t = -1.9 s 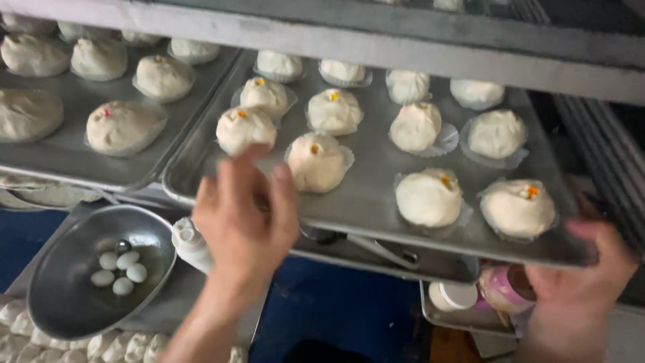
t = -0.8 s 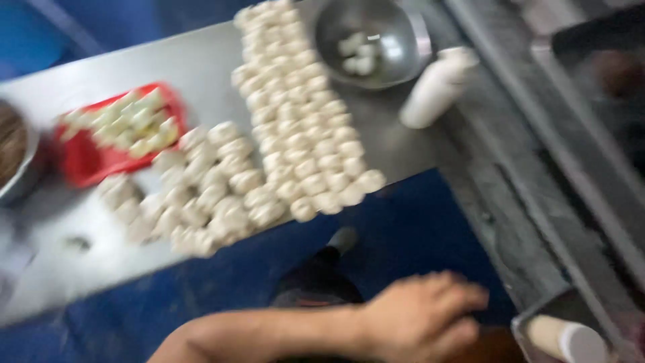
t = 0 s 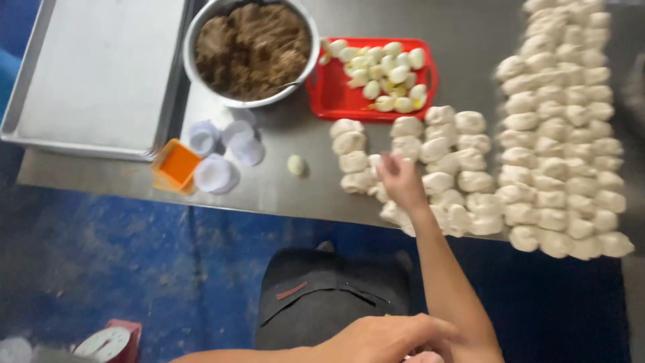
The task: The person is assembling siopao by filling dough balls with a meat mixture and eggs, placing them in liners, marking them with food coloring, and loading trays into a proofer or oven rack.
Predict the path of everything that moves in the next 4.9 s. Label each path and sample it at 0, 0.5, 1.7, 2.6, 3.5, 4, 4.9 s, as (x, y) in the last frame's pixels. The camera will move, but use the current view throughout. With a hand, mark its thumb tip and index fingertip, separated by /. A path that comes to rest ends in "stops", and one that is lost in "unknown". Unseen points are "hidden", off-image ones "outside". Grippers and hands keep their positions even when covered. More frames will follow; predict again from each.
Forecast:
white dough ball: (348, 134) (337, 155) (107, 89) (128, 111) (196, 150) (209, 134) (212, 94)
metal spoon: (291, 85) (291, 85) (291, 85) (291, 85) (276, 109) (264, 111) (233, 92)
left hand: outside/(459, 341) (345, 191)/(344, 187) (123, 66)/(195, 54) (125, 73)/(177, 72) (205, 154)/(218, 157) (214, 137)/(221, 136) (216, 92)/(226, 91)
right hand: (380, 168)/(382, 163) (328, 148)/(341, 144) (113, 47)/(157, 15) (179, 133)/(182, 119) (276, 103)/(297, 97) (271, 105)/(271, 106) (237, 105)/(233, 88)

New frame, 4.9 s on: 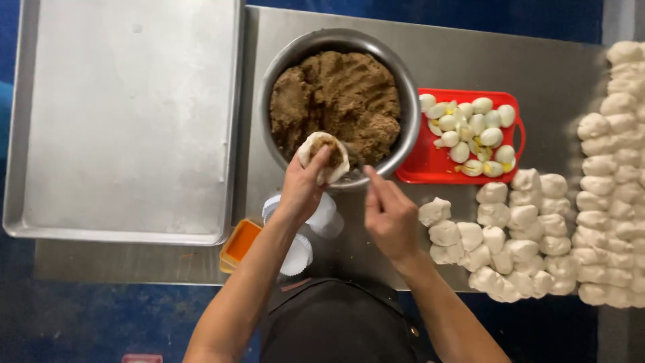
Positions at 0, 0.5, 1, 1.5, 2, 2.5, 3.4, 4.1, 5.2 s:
white dough ball: (324, 157) (319, 155) (322, 161) (322, 171) (348, 226) (351, 233) (368, 231) (381, 223) (388, 217)
metal spoon: (363, 166) (341, 165) (358, 159) (384, 165) (390, 176) stops
peeled boiled egg: (381, 234) (381, 234) (381, 234) (381, 234) (382, 242) (390, 241) (423, 236) (382, 235) (396, 229)
left hand: (322, 149)/(326, 141) (324, 151)/(324, 141) (321, 153)/(324, 143) (319, 167)/(327, 156) (353, 229)/(351, 214) (358, 235)/(356, 224) (366, 227)/(372, 218) (387, 233)/(386, 213) (398, 236)/(392, 206)
right hand: (371, 186)/(368, 165) (356, 187)/(355, 166) (365, 186)/(366, 171) (389, 174)/(394, 156) (375, 249)/(384, 232) (380, 242)/(389, 228) (415, 236)/(417, 219) (397, 254)/(397, 236) (412, 236)/(410, 224)

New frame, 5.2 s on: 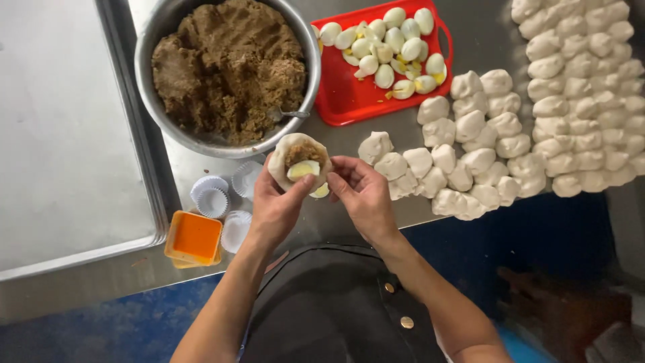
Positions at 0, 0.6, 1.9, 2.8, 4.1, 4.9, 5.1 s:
white dough ball: (300, 162) (302, 173) (329, 194) (335, 204) (319, 177) (293, 199) (291, 176)
peeled boiled egg: (303, 170) (303, 183) (328, 204) hidden hidden hidden hidden
left hand: (311, 178)/(302, 149) (315, 189)/(306, 156) (334, 203)/(330, 167) (343, 214)/(348, 178) (298, 169)/(304, 129) (274, 163)/(322, 160) (245, 147)/(294, 133)
right hand: (331, 175)/(330, 163) (339, 180)/(342, 170) (358, 198)/(365, 180) (348, 208)/(346, 196) (330, 184)/(331, 164) (317, 198)/(314, 174) (322, 178)/(323, 167)

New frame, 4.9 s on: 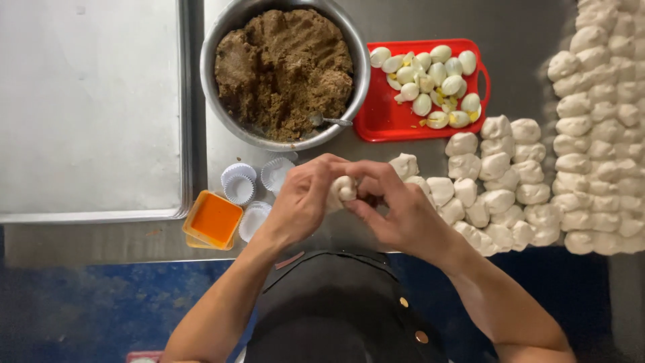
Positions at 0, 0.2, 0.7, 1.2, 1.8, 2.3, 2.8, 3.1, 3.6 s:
white dough ball: (342, 192) (338, 173) (337, 183) (327, 190) (330, 200) (274, 182) (322, 205) (387, 228) (397, 225)
white paper liner: hidden hidden hidden hidden hidden (269, 197) (318, 208) (385, 229) (399, 225)
left hand: (324, 158)/(363, 166) (295, 141)/(339, 138) (314, 154)/(344, 148) (315, 150)/(341, 157) (309, 167)/(342, 176) (264, 227)/(293, 225) (264, 220)/(294, 221) (291, 194)/(318, 201) (300, 178)/(332, 182)
right hand: (353, 200)/(354, 178) (358, 184)/(360, 174) (345, 191)/(346, 171) (340, 205)/(339, 181) (327, 230)/(321, 185) (280, 195)/(276, 172) (329, 217)/(329, 189) (387, 218)/(397, 198) (401, 153)/(407, 144)

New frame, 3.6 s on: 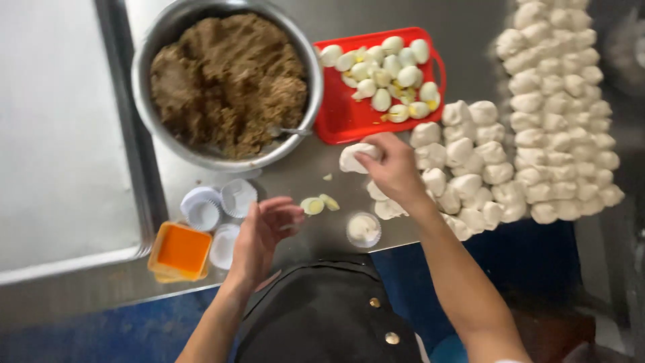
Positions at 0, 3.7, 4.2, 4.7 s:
white dough ball: (358, 157) hidden hidden (284, 196)

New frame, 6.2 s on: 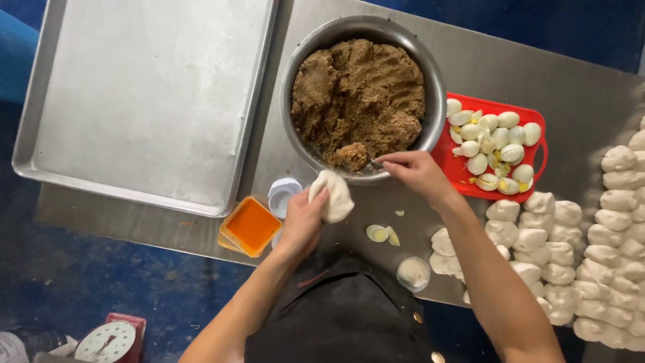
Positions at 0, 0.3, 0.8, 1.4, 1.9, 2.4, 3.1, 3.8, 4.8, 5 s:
white dough ball: (332, 196) (356, 157) (354, 160) (365, 214) (352, 201) (344, 204) (363, 253) (387, 269) (416, 288) (415, 284)
metal spoon: (371, 162) (375, 167) (396, 163) (397, 207) (391, 188) (400, 194) stops
boiled egg wedge: (392, 236) (392, 236) (392, 236) (392, 236) (392, 236) (392, 236) (396, 257) (382, 260) (404, 279) hidden
left hand: (325, 187)/(335, 183) (340, 142)/(356, 134) (355, 154)/(353, 142) (364, 208)/(366, 194) (350, 192)/(353, 183) (345, 199)/(346, 184) (365, 245)/(371, 238) (390, 272)/(395, 250) (412, 300)/(424, 263) (417, 290)/(430, 264)
right hand: (385, 167)/(377, 161) (387, 190)/(384, 169) (407, 188)/(407, 170) (415, 239)/(412, 221) (404, 216)/(402, 198) (428, 204)/(430, 191) (403, 260)/(406, 255) (405, 280)/(409, 267) (445, 309)/(465, 278) (430, 296)/(444, 293)

